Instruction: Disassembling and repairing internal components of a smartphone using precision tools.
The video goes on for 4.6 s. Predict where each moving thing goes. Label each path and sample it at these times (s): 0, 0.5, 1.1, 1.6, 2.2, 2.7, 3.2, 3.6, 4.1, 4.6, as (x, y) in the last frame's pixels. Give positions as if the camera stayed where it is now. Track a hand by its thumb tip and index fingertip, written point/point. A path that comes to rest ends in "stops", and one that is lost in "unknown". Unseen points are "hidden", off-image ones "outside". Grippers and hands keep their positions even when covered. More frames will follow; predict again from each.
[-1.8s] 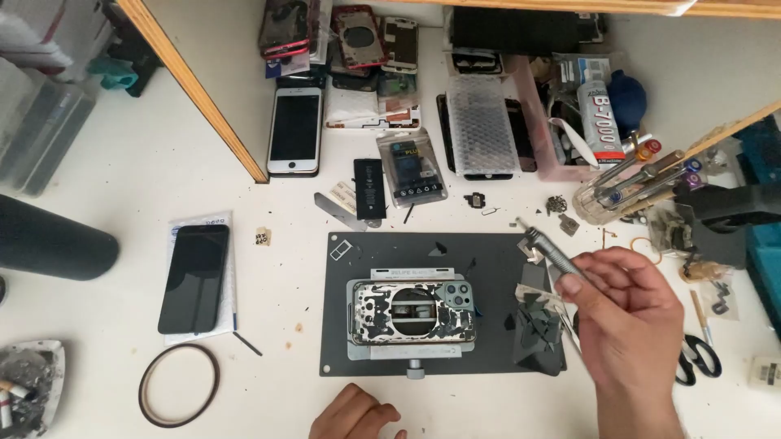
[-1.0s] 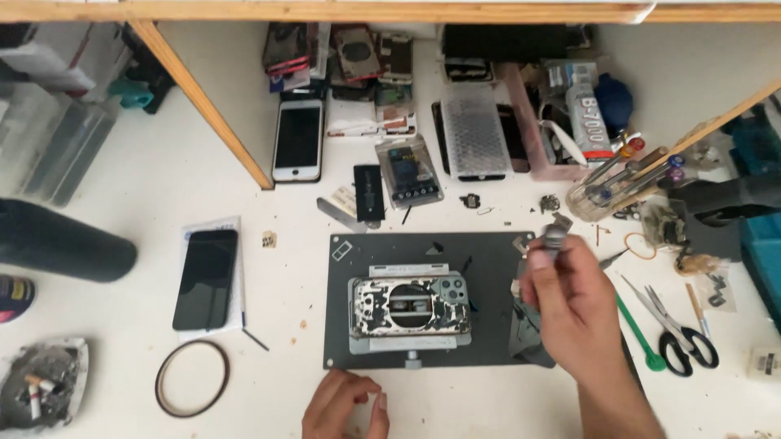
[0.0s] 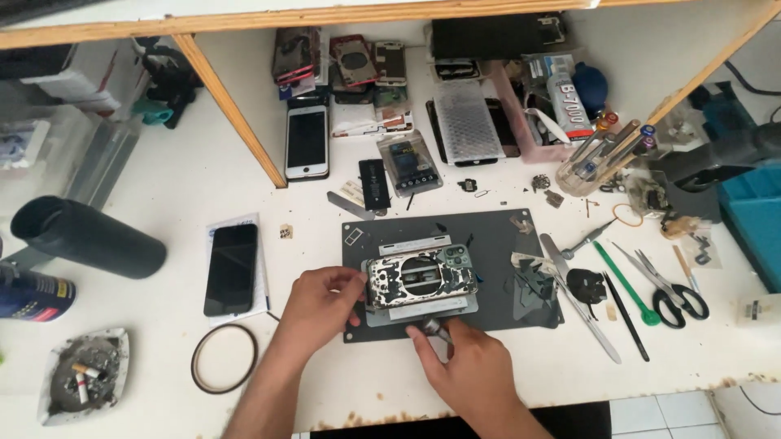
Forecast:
right hand: (414, 335)/(445, 344) (419, 333)/(439, 344) (416, 330)/(442, 350) (419, 331)/(445, 347) (418, 332)/(442, 343) (412, 332)/(442, 337) (419, 333)/(440, 344) (421, 331)/(430, 338) (421, 327)/(430, 339) (423, 323)/(442, 355)

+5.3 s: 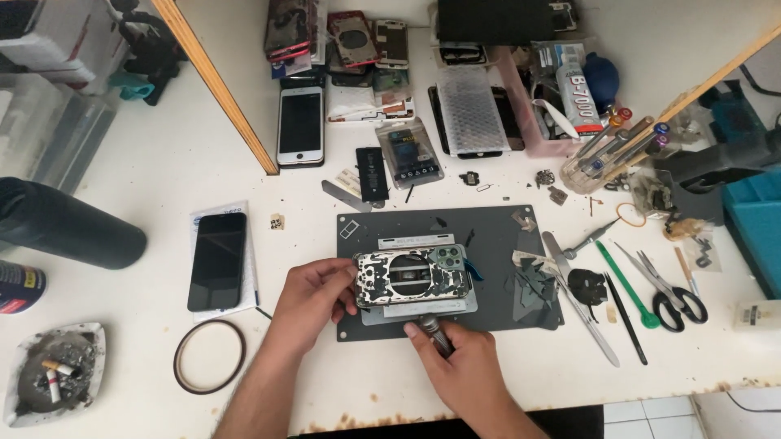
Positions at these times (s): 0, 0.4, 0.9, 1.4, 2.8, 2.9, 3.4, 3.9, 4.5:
gray metal glass-breaker pen: (437, 335) (457, 339) (491, 297) (516, 223) (463, 232) (463, 232) (479, 227) (476, 227) (502, 242)
left hand: (353, 271)/(361, 268) (353, 270)/(362, 269) (355, 272)/(365, 268) (342, 255)/(336, 254) stops
right hand: (411, 332)/(434, 359) (426, 340)/(452, 370) (470, 301)/(466, 298) (518, 222)/(512, 208) (446, 242)/(445, 230) (449, 243)/(447, 229) (467, 234)/(466, 220) (464, 235)/(464, 221) (484, 249)/(476, 243)

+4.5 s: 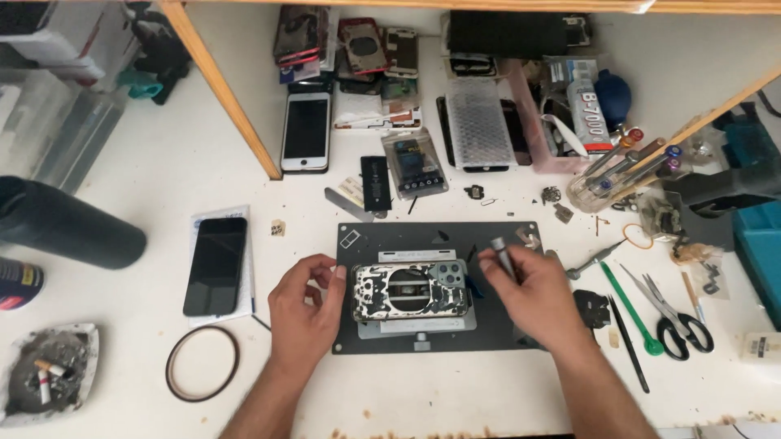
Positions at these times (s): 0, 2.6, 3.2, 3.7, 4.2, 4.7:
gray metal glass-breaker pen: (505, 261) (565, 301) (514, 310) (515, 308) (575, 258) (494, 229)
left hand: (339, 271)/(335, 267) outside (384, 367)/(378, 375) (376, 366)/(372, 368) (393, 298)/(398, 298) (492, 194)/(517, 190)
right hand: (486, 267)/(478, 260) (601, 274)/(548, 282) (496, 275)/(476, 275) (498, 274)/(480, 277) (609, 232)/(569, 281) (504, 205)/(488, 239)

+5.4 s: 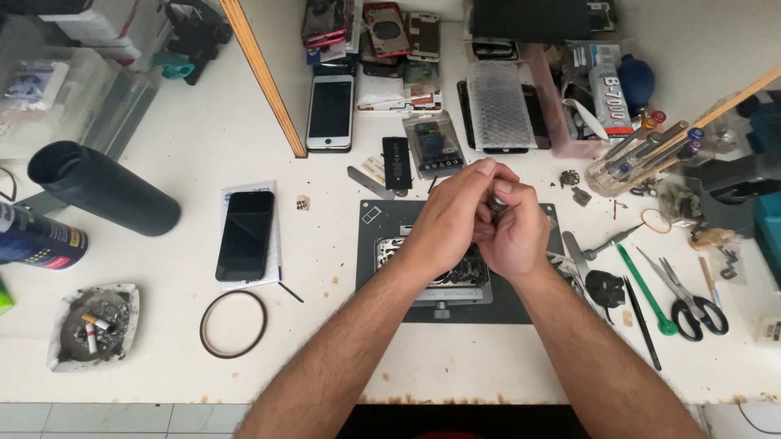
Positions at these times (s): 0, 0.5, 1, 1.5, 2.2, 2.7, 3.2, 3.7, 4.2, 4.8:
gray metal glass-breaker pen: (495, 200) (494, 217) hidden hidden hidden hidden hidden hidden hidden (749, 246)
left hand: (489, 165)/(518, 180) (512, 177)/(526, 195) (518, 187)/(527, 215) (519, 190)/(527, 218) (516, 190)/(523, 224) (514, 193)/(519, 228) (514, 194)/(517, 227) (582, 127)/(529, 181) (593, 133)/(570, 200) (407, 321)/(402, 325)
right hand: (503, 181)/(490, 215) (499, 188)/(487, 220) (497, 193)/(486, 220) (498, 197)/(494, 219) (495, 201)/(489, 225) (495, 200)/(487, 225) (499, 193)/(494, 224) (568, 140)/(568, 178) (567, 153)/(576, 195) (742, 238)/(739, 224)

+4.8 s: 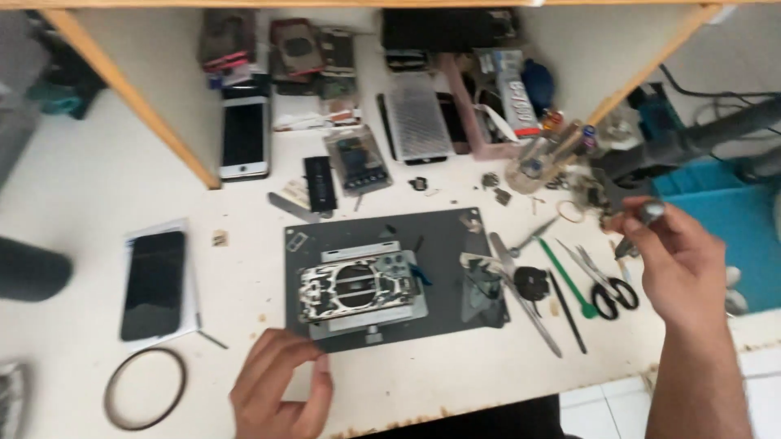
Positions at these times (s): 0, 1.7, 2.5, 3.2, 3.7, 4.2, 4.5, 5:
gray metal glass-breaker pen: (638, 227) (660, 235) (645, 240) (702, 173) (700, 175) stops
flat steel scalpel: (535, 318) (535, 318) (535, 318) (535, 318) (535, 318) (535, 318) (533, 314) (538, 298)
left hand: (324, 351)/(320, 357) (319, 336)/(315, 332) (306, 345)/(305, 337) (305, 342)/(302, 335) (313, 338)/(309, 334) (316, 343)/(310, 338) (335, 350)/(334, 346) (361, 316)/(356, 309)
right hand: (632, 221)/(629, 208) (667, 233)/(673, 217) (654, 257)/(657, 247) (707, 177)/(698, 171) unknown

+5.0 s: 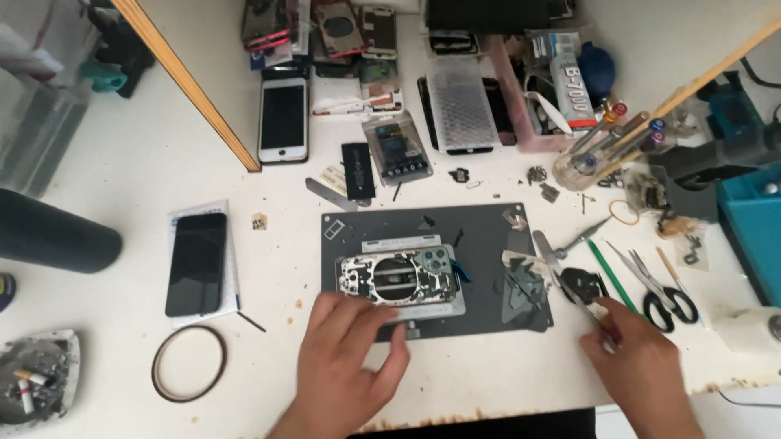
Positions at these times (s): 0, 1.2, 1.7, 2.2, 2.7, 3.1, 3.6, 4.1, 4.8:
flat steel scalpel: (583, 310) (560, 280) (580, 286) (469, 300) (474, 289) (485, 286) (460, 284) (451, 285) (449, 287)
left hand: (402, 323)/(397, 315) (429, 280)/(426, 280) (424, 338)/(425, 342) (375, 320)/(380, 321) (378, 315)/(380, 321) (375, 351)/(373, 370) (387, 334)/(402, 333) (390, 307)/(419, 339) (389, 305)/(407, 332)
right hand: (599, 338)/(598, 306) (582, 301)/(572, 284) (580, 310)/(577, 300) (484, 327)/(476, 296) (494, 318)/(491, 299) (498, 303)/(494, 287) (482, 308)/(472, 282) (478, 314)/(461, 288) (479, 318)/(461, 294)

